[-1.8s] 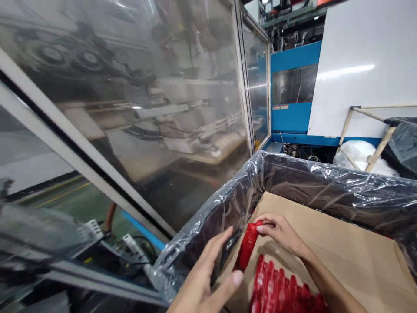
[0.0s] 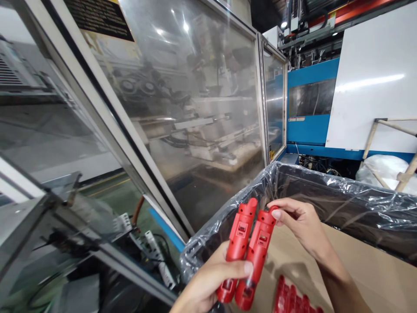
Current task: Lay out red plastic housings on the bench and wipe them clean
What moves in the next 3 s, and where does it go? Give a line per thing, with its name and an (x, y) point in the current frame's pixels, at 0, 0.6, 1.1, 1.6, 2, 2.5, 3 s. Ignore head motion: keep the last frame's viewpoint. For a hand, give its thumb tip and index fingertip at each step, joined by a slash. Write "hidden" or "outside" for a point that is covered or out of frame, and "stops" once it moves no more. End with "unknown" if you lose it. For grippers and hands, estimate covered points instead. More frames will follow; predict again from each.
red plastic housing: (237, 248) (211, 231) (210, 232) (219, 241) (229, 250) (217, 231) (212, 236)
red plastic housing: (256, 258) (228, 226) (227, 227) (234, 242) (243, 255) (229, 236) (226, 240)
red plastic housing: (280, 296) outside (273, 296) (277, 252) (264, 241) (243, 219) (240, 221)
red plastic housing: (290, 301) (290, 301) (290, 301) (290, 301) (290, 301) outside (278, 268)
left hand: (256, 270)/(258, 252) (228, 233)/(232, 225) (227, 233)/(236, 226) (231, 236)/(243, 227) (236, 261)/(251, 246) (223, 233)/(228, 214) (220, 234)/(229, 221)
right hand: (271, 212)/(268, 211) (272, 274)/(277, 269) (267, 260)/(272, 266) (290, 213)/(282, 213) (278, 195)/(266, 195) (282, 279)/(285, 274) (283, 229)/(279, 231)

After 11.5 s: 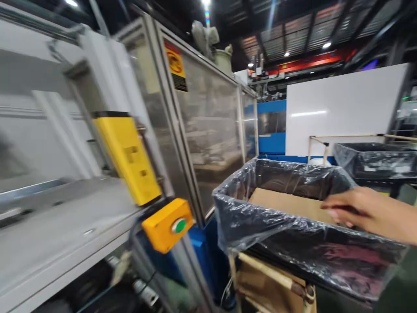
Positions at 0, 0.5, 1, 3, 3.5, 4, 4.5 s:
red plastic housing: hidden (282, 233) (282, 237) hidden (264, 169) (262, 169) (260, 169)
red plastic housing: hidden (288, 222) (288, 222) (274, 186) (269, 172) (268, 172) (265, 170)
red plastic housing: hidden (295, 225) (295, 225) (295, 225) (294, 235) (285, 202) (283, 185)

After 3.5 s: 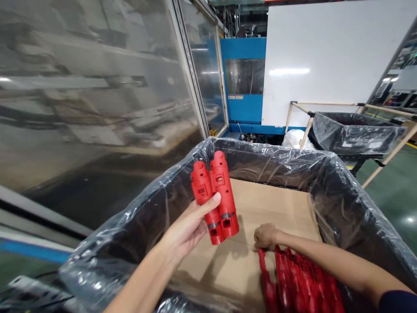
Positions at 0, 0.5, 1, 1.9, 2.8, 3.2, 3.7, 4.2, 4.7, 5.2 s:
red plastic housing: (206, 202) (202, 203) (197, 202) (200, 218) (185, 231) (176, 233) (176, 211) (176, 204) (190, 210) (202, 232)
red plastic housing: (224, 194) (222, 193) (215, 190) (226, 209) (225, 215) (220, 210) (205, 191) (200, 186) (215, 194) (231, 220)
red plastic housing: (267, 280) (256, 247) (253, 231) (241, 225) hidden (226, 239) (187, 241) (190, 224) hidden hidden
red plastic housing: (282, 278) (282, 278) (282, 278) (282, 278) (282, 278) (282, 278) (282, 278) (279, 271) (252, 245) (240, 295)
left hand: (221, 196)/(222, 192) (220, 197)/(221, 193) (215, 194)/(217, 191) (228, 207)/(228, 202) (223, 213)/(227, 190) (218, 208)/(224, 195) (210, 189)/(210, 190) (204, 189)/(206, 186) (216, 195)/(219, 191) (231, 217)/(237, 210)
right hand: (249, 246)/(251, 244) (242, 212)/(239, 218) (248, 192)/(243, 201) (255, 154)/(238, 157) (248, 145)/(229, 153) (251, 136)/(233, 149) (247, 188)/(249, 190) (261, 242)/(265, 240) (268, 196)/(269, 197) (278, 186)/(273, 183)

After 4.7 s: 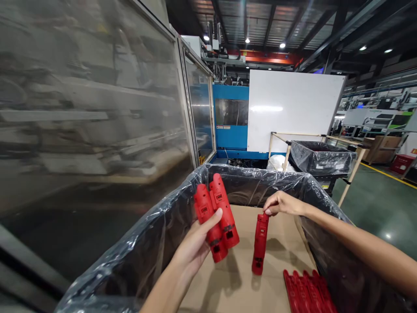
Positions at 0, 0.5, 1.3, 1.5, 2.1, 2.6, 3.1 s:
red plastic housing: (209, 222) (224, 233) (206, 215) (206, 215) (210, 217) (209, 217) (210, 213)
red plastic housing: (223, 210) (239, 230) (222, 207) (223, 208) (226, 210) (226, 210) (228, 213)
red plastic housing: (260, 243) (265, 239) (211, 193) (209, 192) (214, 192) (220, 190) (220, 190)
red plastic housing: (291, 292) (291, 292) (294, 296) (285, 286) (271, 240) (294, 241) hidden
left hand: (223, 213)/(224, 210) (241, 225)/(241, 224) (220, 208)/(225, 200) (219, 209)/(224, 200) (223, 211)/(227, 205) (223, 212)/(227, 204) (225, 213)/(230, 207)
right hand: (264, 213)/(264, 214) (273, 198)/(269, 197) (274, 280)/(276, 275) (268, 256)/(270, 256) (282, 206)/(275, 203) (264, 219)/(266, 229) (271, 260)/(276, 261)

